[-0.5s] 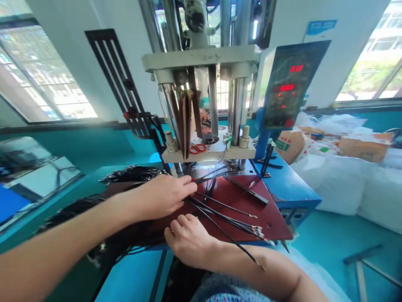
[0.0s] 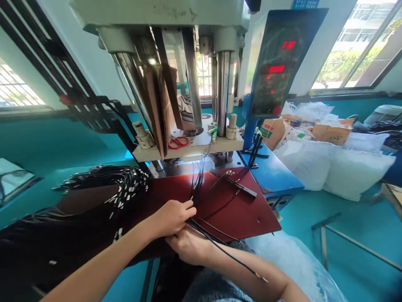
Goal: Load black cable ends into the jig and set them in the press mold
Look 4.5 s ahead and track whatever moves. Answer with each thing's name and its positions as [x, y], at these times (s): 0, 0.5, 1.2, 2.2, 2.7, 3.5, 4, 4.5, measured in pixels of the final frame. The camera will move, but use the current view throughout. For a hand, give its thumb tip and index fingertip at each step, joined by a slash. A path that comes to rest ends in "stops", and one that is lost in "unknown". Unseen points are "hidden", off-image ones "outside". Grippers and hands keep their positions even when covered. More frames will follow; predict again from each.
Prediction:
dark metal jig bar: [239, 185] [239, 185] [239, 185] [237, 183] [258, 183] [229, 187] [227, 189] [231, 188]
bunch of black cables with bare metal plugs: [204, 228] [211, 220] [213, 221] [214, 210] [210, 208] [217, 217] [217, 215] [211, 210]
left hand: [183, 217]/[189, 217] [186, 208]/[192, 208] [196, 256]/[197, 240] [229, 200]/[226, 206] [223, 200]/[219, 202] [230, 212]/[232, 215] [228, 212]/[231, 212] [226, 200]/[226, 204]
right hand: [175, 241]/[171, 241] [195, 231]/[187, 215] [206, 216]/[192, 213] [238, 189]/[231, 182] [271, 194]/[270, 194] [236, 199]/[232, 210] [232, 201]/[231, 210] [235, 200]/[231, 197]

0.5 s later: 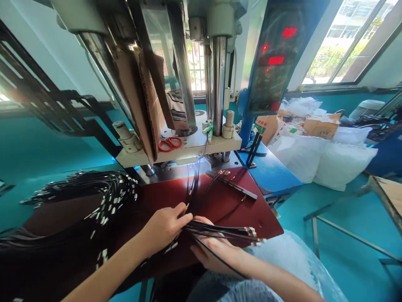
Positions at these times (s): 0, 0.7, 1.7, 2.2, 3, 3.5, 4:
dark metal jig bar: [238, 188] [238, 188] [235, 185] [257, 183] [227, 191] [225, 193] [230, 192]
bunch of black cables with bare metal plugs: [210, 230] [212, 234] [213, 219] [208, 217] [216, 227] [216, 224] [210, 219]
left hand: [181, 219]/[188, 217] [195, 277]/[195, 255] [229, 207]/[226, 213] [223, 207]/[218, 209] [231, 220]/[233, 223] [228, 220]/[232, 219] [225, 207]/[225, 211]
right hand: [193, 244]/[183, 228] [206, 232]/[189, 229] [237, 193]/[230, 185] [271, 195]/[270, 195] [237, 205]/[232, 216] [233, 207]/[231, 217] [235, 206]/[230, 201]

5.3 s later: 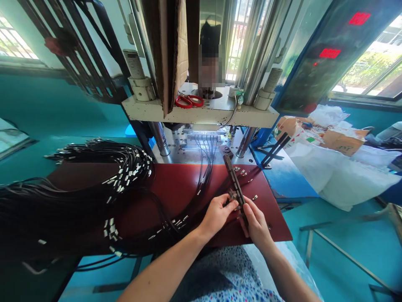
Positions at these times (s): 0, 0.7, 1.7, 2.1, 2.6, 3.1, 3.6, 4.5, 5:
left hand: [237, 199]/[236, 203] [234, 204]/[234, 207] [230, 194]/[230, 199] [233, 195]/[228, 199] [234, 198]/[233, 201] [227, 190]/[222, 194] [227, 189]/[225, 199] [224, 185]/[218, 191] [210, 175]/[212, 183]

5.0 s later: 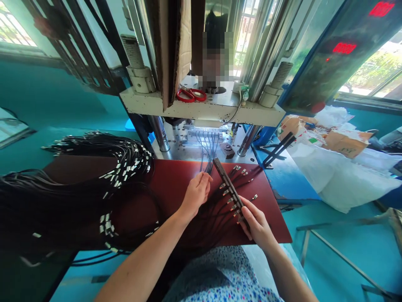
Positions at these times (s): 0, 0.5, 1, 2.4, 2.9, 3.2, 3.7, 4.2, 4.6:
dark metal jig bar: [232, 192] [230, 196] [230, 197] [239, 200] stops
bunch of black cables with bare metal plugs: [214, 211] [213, 210] [214, 211] [225, 203] stops
bunch of black cables with molded plugs: [206, 166] [206, 166] [206, 166] [205, 153] [202, 151] [202, 149] [224, 160] [216, 190] [209, 165]
dark metal jig bar: hidden hidden hidden hidden hidden hidden [200, 138] [205, 147] [204, 160]
left hand: [211, 173]/[212, 182] [217, 185]/[211, 194] [218, 182]/[213, 191] [215, 150]/[212, 149] [211, 144]/[212, 144] [211, 143]/[214, 143] [227, 154]/[231, 155] [223, 181]/[230, 187] [216, 155]/[219, 159]

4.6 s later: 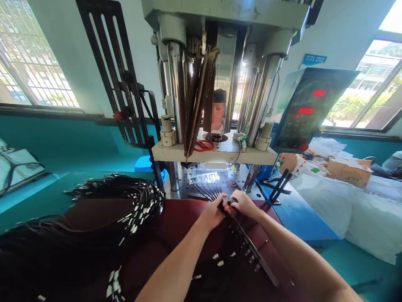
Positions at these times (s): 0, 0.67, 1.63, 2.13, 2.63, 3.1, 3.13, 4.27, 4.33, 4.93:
bunch of black cables with molded plugs: [220, 204] [218, 201] [215, 201] [212, 201] [212, 202] [209, 198] stops
dark metal jig bar: [212, 199] [197, 195] stops
left hand: [224, 194]/[227, 197] [222, 193]/[225, 198] [220, 193]/[223, 197] [219, 191]/[221, 192] [220, 192]/[217, 194] [217, 191]/[216, 193] [217, 192]/[216, 193] [216, 189]/[217, 194] stops
right hand: [233, 204]/[232, 202] [218, 172]/[220, 176] unknown

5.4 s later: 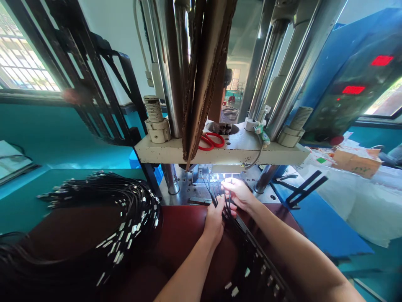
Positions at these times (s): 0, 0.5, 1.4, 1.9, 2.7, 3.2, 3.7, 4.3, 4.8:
bunch of black cables with molded plugs: [222, 208] [222, 209] [222, 209] [223, 209] [225, 208] [226, 209] [225, 209] [227, 212] [179, 235]
left hand: [225, 195]/[229, 197] [225, 195]/[230, 197] [226, 195]/[230, 197] [226, 195]/[231, 198] [228, 195]/[233, 200] [228, 196]/[234, 201] [229, 196]/[234, 201] [228, 200]/[232, 201] [173, 209]/[170, 234]
right hand: [223, 183]/[224, 185] [220, 185]/[222, 185] [219, 184]/[224, 186] [218, 185]/[223, 187] [216, 185]/[218, 186] [217, 185]/[217, 185] [217, 185]/[217, 186] [212, 193]/[216, 194] [239, 229]/[228, 214]

